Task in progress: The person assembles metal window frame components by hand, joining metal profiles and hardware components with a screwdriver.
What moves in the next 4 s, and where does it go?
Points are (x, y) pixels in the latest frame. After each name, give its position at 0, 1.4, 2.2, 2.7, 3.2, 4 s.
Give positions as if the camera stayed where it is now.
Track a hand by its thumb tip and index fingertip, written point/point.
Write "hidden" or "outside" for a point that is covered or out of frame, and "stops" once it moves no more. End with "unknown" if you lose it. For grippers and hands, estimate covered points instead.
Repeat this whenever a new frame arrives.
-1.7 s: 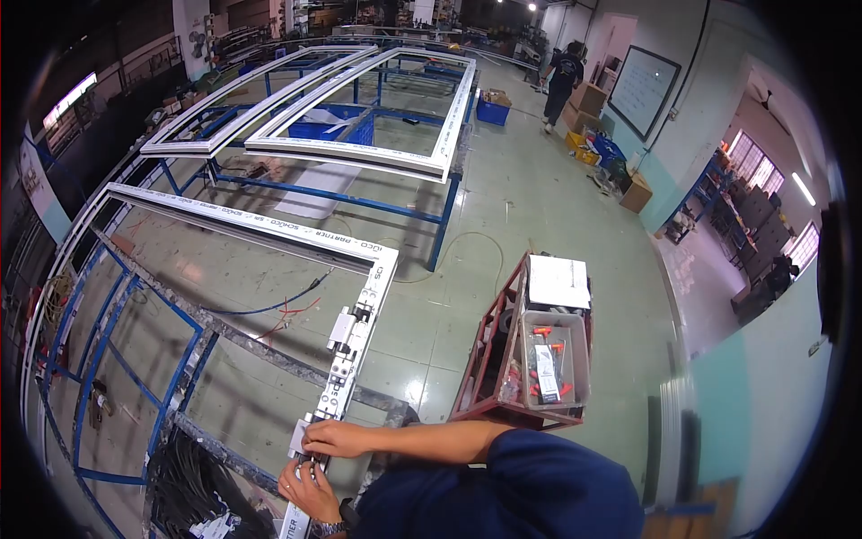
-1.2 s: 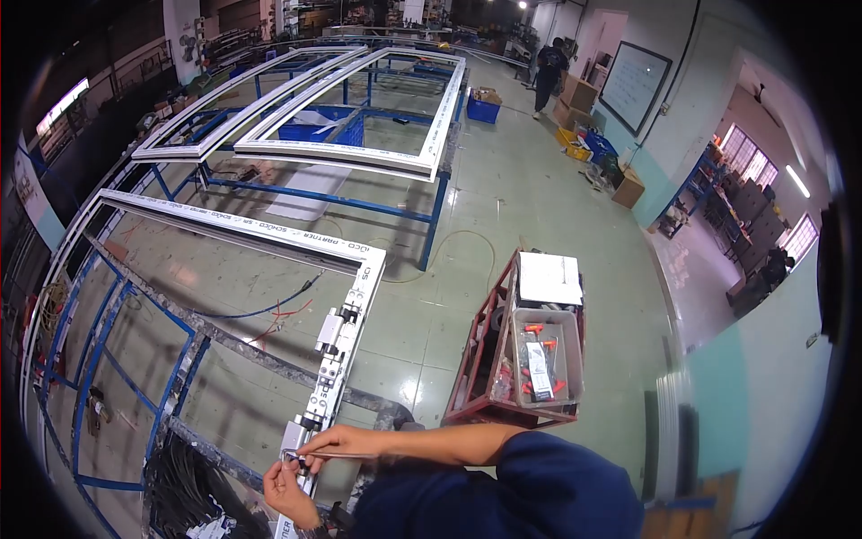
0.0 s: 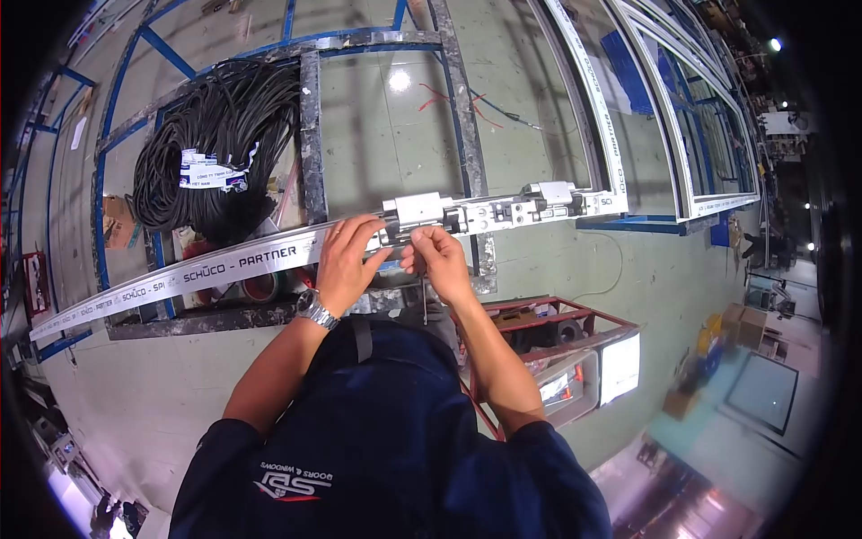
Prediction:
long metal hex key: (424, 286) (410, 292) (415, 304) (406, 275) (417, 286) (427, 285)
left hand: (387, 249)/(385, 225) (394, 257)/(392, 249) (391, 252)/(388, 239) (390, 248)/(385, 235) (388, 248)/(384, 227) (392, 247)/(391, 232)

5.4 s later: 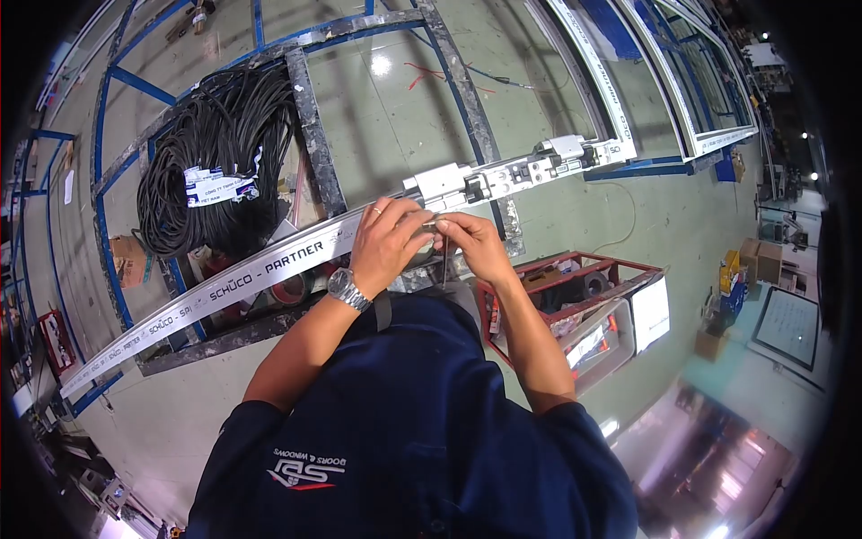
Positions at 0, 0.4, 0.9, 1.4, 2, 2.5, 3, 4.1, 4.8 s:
long metal hex key: (446, 256) (446, 261) hidden hidden (483, 202) (469, 210) stops
left hand: (430, 238)/(432, 214) (421, 228)/(417, 207) (424, 226)/(421, 218) (427, 226)/(421, 222) (427, 226)/(424, 221) (426, 228)/(424, 222) (426, 230)/(423, 223) (424, 221)/(421, 215) (424, 220)/(422, 214)
right hand: (443, 224)/(434, 228) (435, 213)/(429, 218) (434, 213)/(430, 220) (431, 211)/(434, 219) (541, 200)/(533, 204) (521, 203)/(517, 197) (521, 203)/(518, 197) (516, 198)/(514, 193) (527, 205)/(519, 208)

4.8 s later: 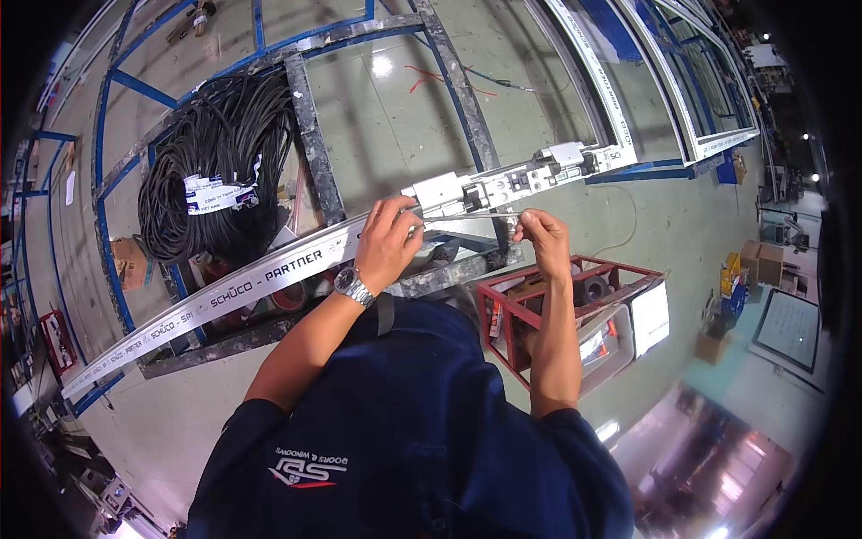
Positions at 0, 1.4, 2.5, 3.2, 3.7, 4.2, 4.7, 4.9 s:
left hand: (422, 231)/(419, 225) (453, 210)/(463, 211) (446, 214)/(452, 218) stops
right hand: (526, 214)/(517, 217) (512, 198)/(510, 210) (515, 212)/(521, 202) (514, 196)/(517, 219) (515, 208)/(519, 221) (513, 205)/(512, 221) (515, 209)/(517, 209) (515, 212)/(516, 230)

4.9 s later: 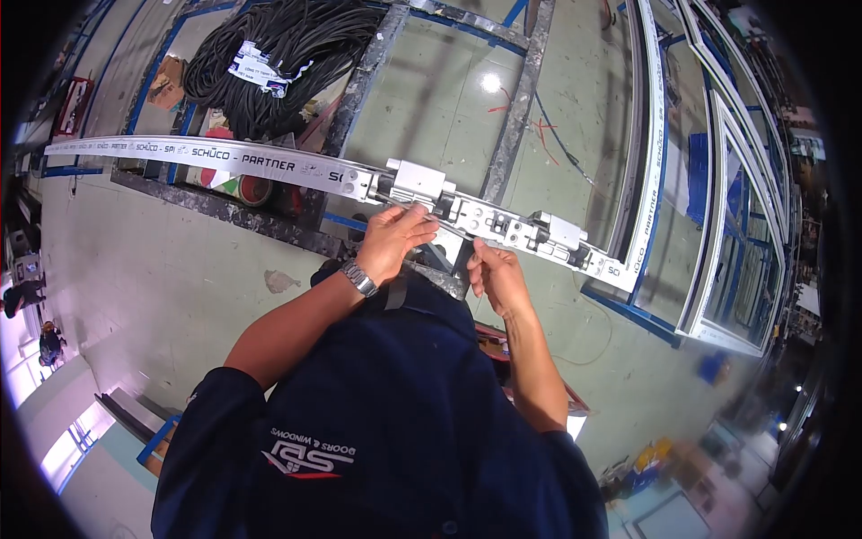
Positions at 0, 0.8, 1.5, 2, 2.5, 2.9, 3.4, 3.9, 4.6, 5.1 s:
right hand: (476, 246)/(466, 263) (476, 249)/(490, 232) (482, 235)/(475, 246) (475, 246)/(490, 235) (483, 241)/(482, 235) (483, 229)/(469, 245) (483, 237)/(467, 253) (475, 249)/(475, 246) (474, 241)/(472, 251) (476, 237)/(468, 252)

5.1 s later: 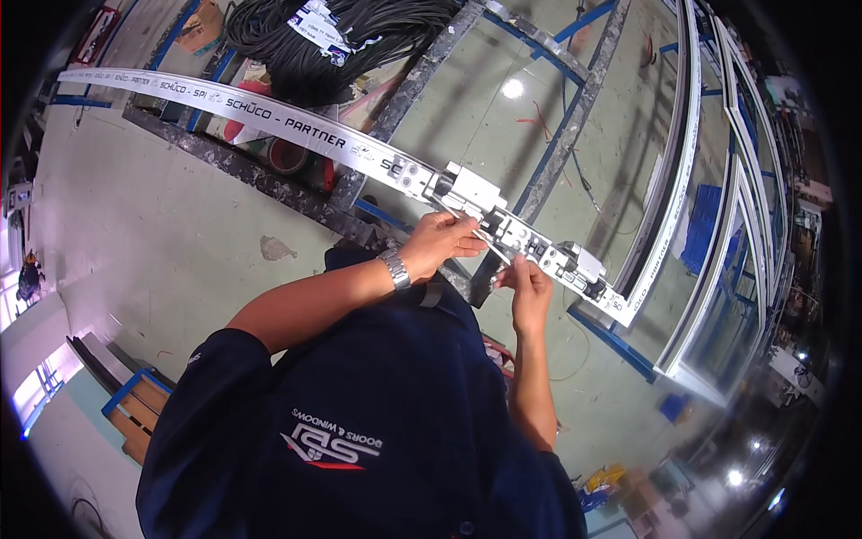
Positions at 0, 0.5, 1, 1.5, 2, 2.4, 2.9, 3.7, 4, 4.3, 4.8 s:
long metal hex key: (477, 233) (477, 230) (478, 229) (480, 229) (474, 232) (476, 233) (483, 233) (495, 242) (486, 235) (478, 229) (494, 244)
right hand: (519, 258)/(506, 269) (513, 260)/(513, 263) (513, 269)/(521, 259) (513, 266)/(522, 254) (503, 274)/(512, 261) (504, 274)/(513, 262) (520, 261)/(504, 262) (512, 271)/(523, 262) (508, 273)/(516, 262) (504, 272)/(514, 259) (519, 283)/(528, 268)

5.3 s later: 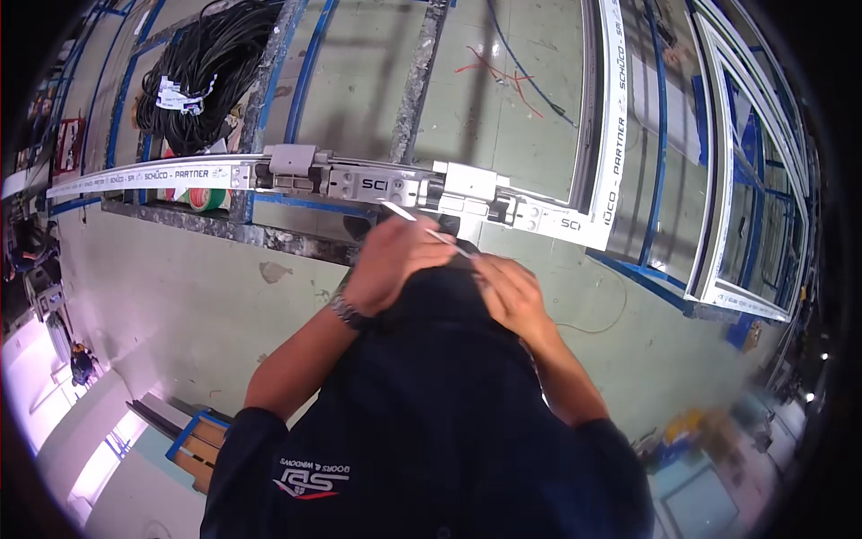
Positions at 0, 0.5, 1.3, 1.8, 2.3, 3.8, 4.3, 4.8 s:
long metal hex key: (428, 230) (481, 230) (486, 223) (487, 225) (482, 222) hidden hidden hidden
left hand: (419, 221)/(434, 227) (473, 218)/(484, 226) (472, 211)/(481, 220) stops
right hand: (488, 275)/(481, 255) (530, 265)/(527, 250) (532, 244)/(527, 241) stops

